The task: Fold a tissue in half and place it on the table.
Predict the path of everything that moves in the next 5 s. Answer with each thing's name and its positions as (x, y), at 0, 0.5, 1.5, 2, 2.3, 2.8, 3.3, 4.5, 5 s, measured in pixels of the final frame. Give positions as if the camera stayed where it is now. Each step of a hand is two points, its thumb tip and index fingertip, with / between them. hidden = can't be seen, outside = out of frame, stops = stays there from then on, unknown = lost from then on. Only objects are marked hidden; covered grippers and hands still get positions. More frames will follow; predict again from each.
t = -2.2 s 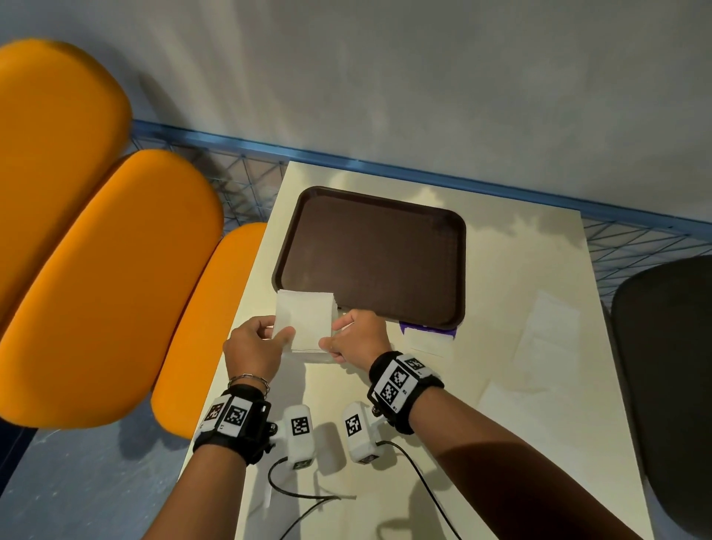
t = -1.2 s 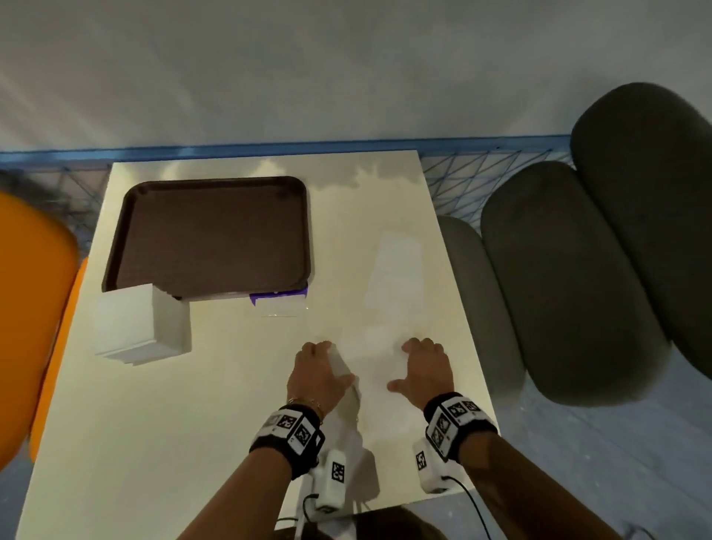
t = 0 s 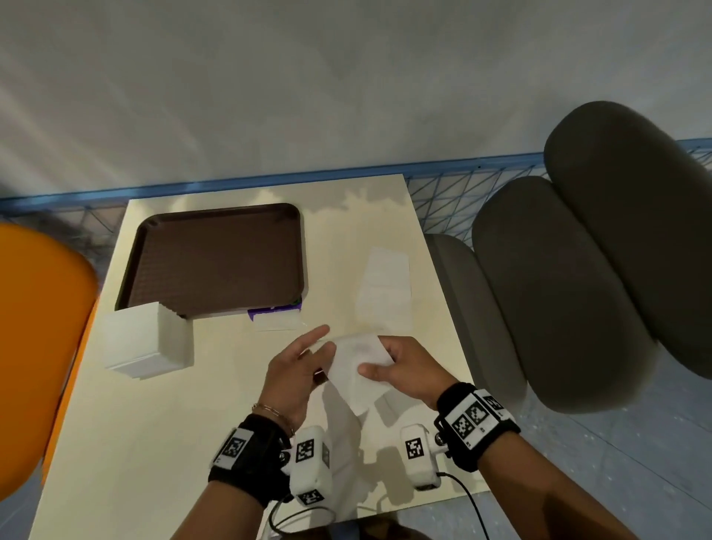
white paper tissue: (358, 367) (333, 346) (300, 366) (298, 359) (301, 370) (302, 378) (310, 362) (230, 355) (140, 335)
left hand: (331, 346)/(328, 328) (307, 359)/(302, 325) (283, 362)/(277, 346) (261, 357)/(263, 348) (264, 349)/(270, 343) (270, 355)/(276, 352) (289, 379)/(272, 349) (199, 379)/(189, 361) (113, 360)/(95, 348)
right hand: (360, 368)/(355, 350) (334, 345)/(336, 333) (277, 364)/(282, 349) (298, 347)/(303, 342) (306, 344)/(301, 322) (320, 355)/(324, 344) (333, 337)/(337, 334) (253, 322)/(258, 293) (150, 354)/(164, 334)

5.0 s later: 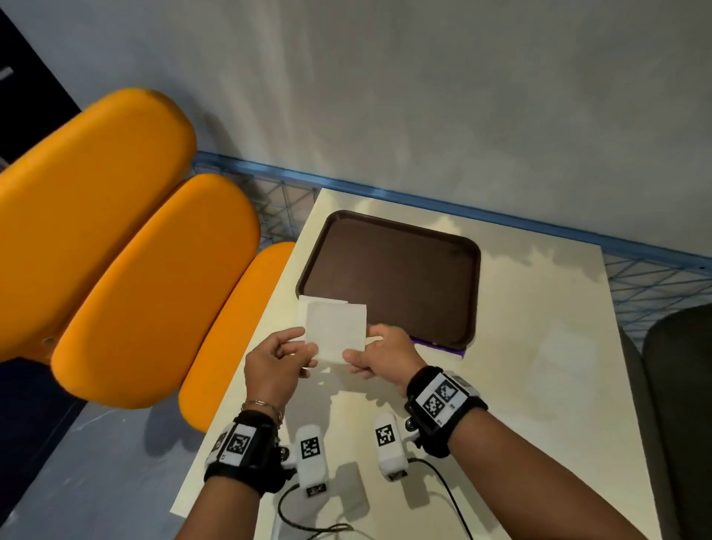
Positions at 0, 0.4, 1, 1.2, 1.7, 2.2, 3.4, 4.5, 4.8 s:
white paper tissue: (336, 332) (320, 322) stops
white paper tissue: hidden hidden hidden hidden (525, 460) (537, 463) (555, 469) (571, 478) (573, 467)
left hand: (313, 348)/(302, 331) (299, 329)/(288, 320) (300, 323)/(287, 321) (342, 337)/(344, 334) (493, 436)/(487, 432) (533, 486)/(508, 455) (553, 427)/(537, 413) (571, 475)/(551, 454) (557, 445)/(548, 434)
right hand: (345, 357)/(354, 339) (331, 343)/(346, 331) (389, 381)/(408, 374) (489, 444)/(501, 416) (530, 473)/(568, 458) (529, 492)/(554, 481) (594, 482)/(591, 477) (598, 451)/(600, 451) (601, 445)/(606, 438)

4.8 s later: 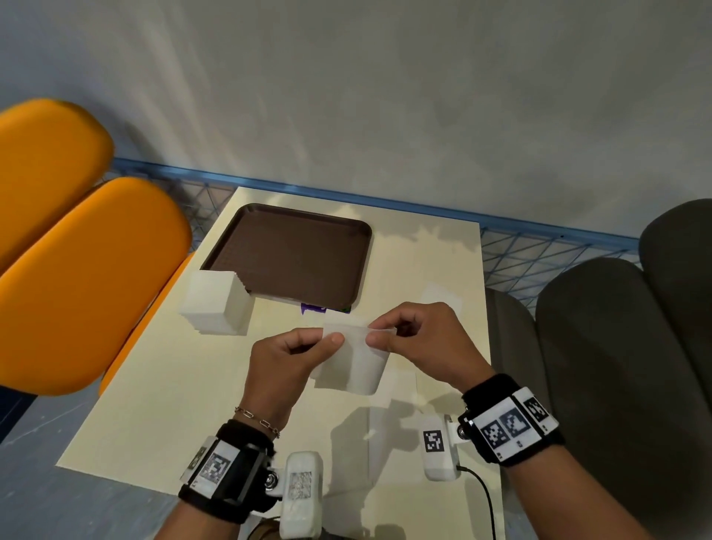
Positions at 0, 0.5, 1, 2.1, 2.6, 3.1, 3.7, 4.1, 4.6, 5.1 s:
white paper tissue: (353, 357) (364, 343) (368, 340) (235, 326) (203, 293) stops
left hand: (336, 338)/(334, 333) (340, 325)/(338, 322) (347, 314)/(339, 300) (212, 304)/(215, 308) (185, 300)/(181, 296) (186, 294)/(183, 296) (196, 302)/(189, 302) (201, 298)/(177, 294) (322, 359)/(319, 352) (390, 415)/(370, 388)
right hand: (369, 336)/(373, 330) (379, 312)/(385, 314) (383, 311)/(388, 306) (250, 329)/(261, 312) (217, 308)/(231, 299) (219, 305)/(233, 297) (227, 305)/(237, 299) (257, 312)/(273, 308) (395, 422)/(437, 407) (409, 430)/(417, 415)

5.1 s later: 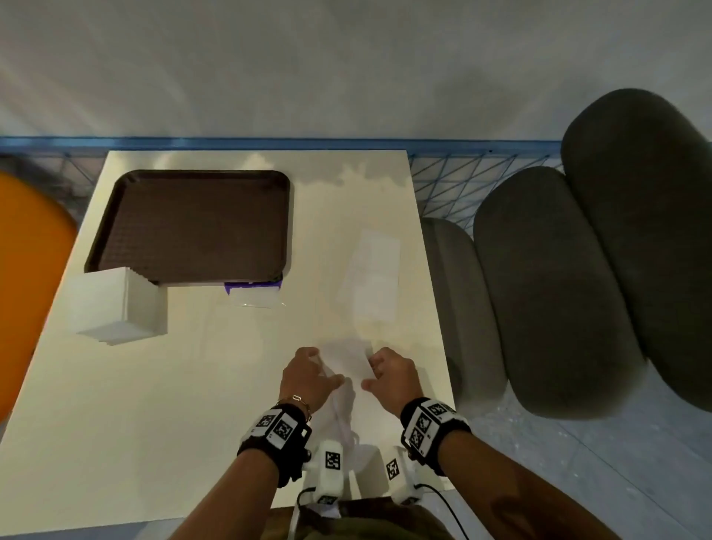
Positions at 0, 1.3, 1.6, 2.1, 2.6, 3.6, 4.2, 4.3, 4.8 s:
white paper tissue: (349, 373) (346, 355) (342, 348) (339, 346) (309, 341) (256, 365) (257, 367) (259, 367) (245, 378)
left hand: (343, 378)/(318, 355) (327, 343)/(329, 339) (319, 344)/(314, 315) (321, 352)/(317, 341) (290, 341)/(281, 319) (232, 340)/(231, 334) (228, 338)/(224, 332) (230, 337)/(221, 327) (216, 341)/(215, 334)
right hand: (365, 386)/(370, 369) (354, 359)/(353, 331) (358, 344)/(365, 289) (352, 350)/(353, 336) (311, 331)/(319, 332) (272, 328)/(273, 327) (279, 331)/(280, 327) (278, 330)/(282, 325) (263, 331)/(267, 302)

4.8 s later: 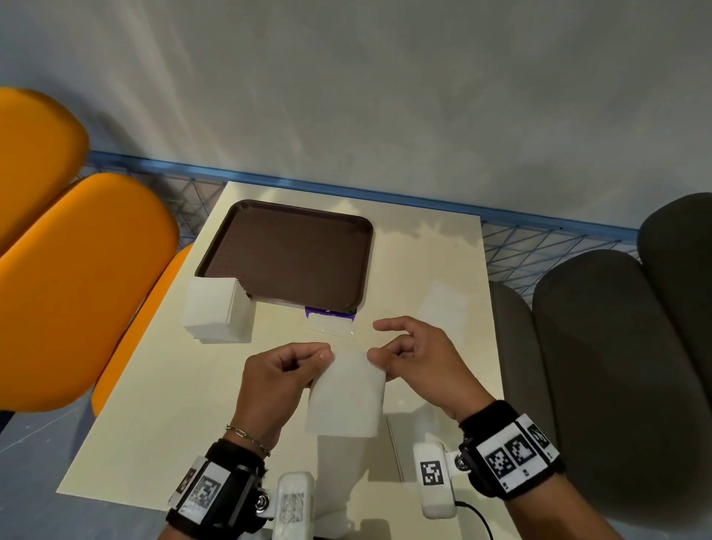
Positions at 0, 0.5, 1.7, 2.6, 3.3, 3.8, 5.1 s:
white paper tissue: (347, 393) (295, 377) (202, 295) (210, 302) stops
white paper tissue: hidden hidden hidden hidden (420, 417) (408, 409) (393, 381)
left hand: (327, 355)/(328, 348) (268, 346)/(263, 330) (185, 305)/(182, 305) (197, 310)/(186, 309) (336, 371)/(332, 361) (402, 429)/(382, 426) (368, 377)/(374, 371)
right hand: (369, 354)/(373, 330) (315, 344)/(318, 323) (215, 315)/(227, 307) (219, 321)/(237, 318) (404, 416)/(450, 401) (407, 427)/(422, 409) (409, 377)/(403, 370)

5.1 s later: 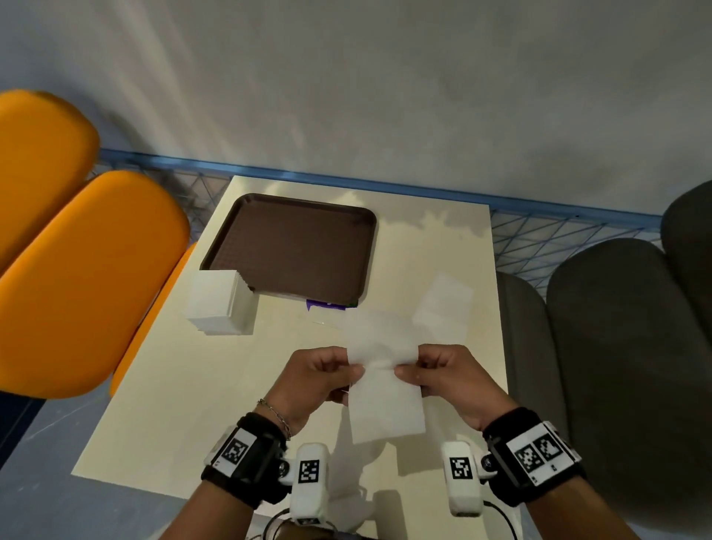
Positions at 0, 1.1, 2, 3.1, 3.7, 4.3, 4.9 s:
white paper tissue: (384, 374) (297, 333) (259, 331) (233, 336) (218, 343) (199, 326) (203, 291)
left hand: (359, 370)/(366, 364) (266, 328)/(268, 323) (235, 310)/(239, 288) (211, 310)/(213, 285) (190, 323)/(188, 299) (193, 316)/(196, 322) (189, 280)/(191, 285)
right hand: (400, 371)/(395, 363) (343, 334)/(329, 300) (270, 300)/(273, 296) (254, 287)/(253, 279) (231, 315)/(237, 320) (214, 330)/(225, 331) (214, 307)/(226, 299)

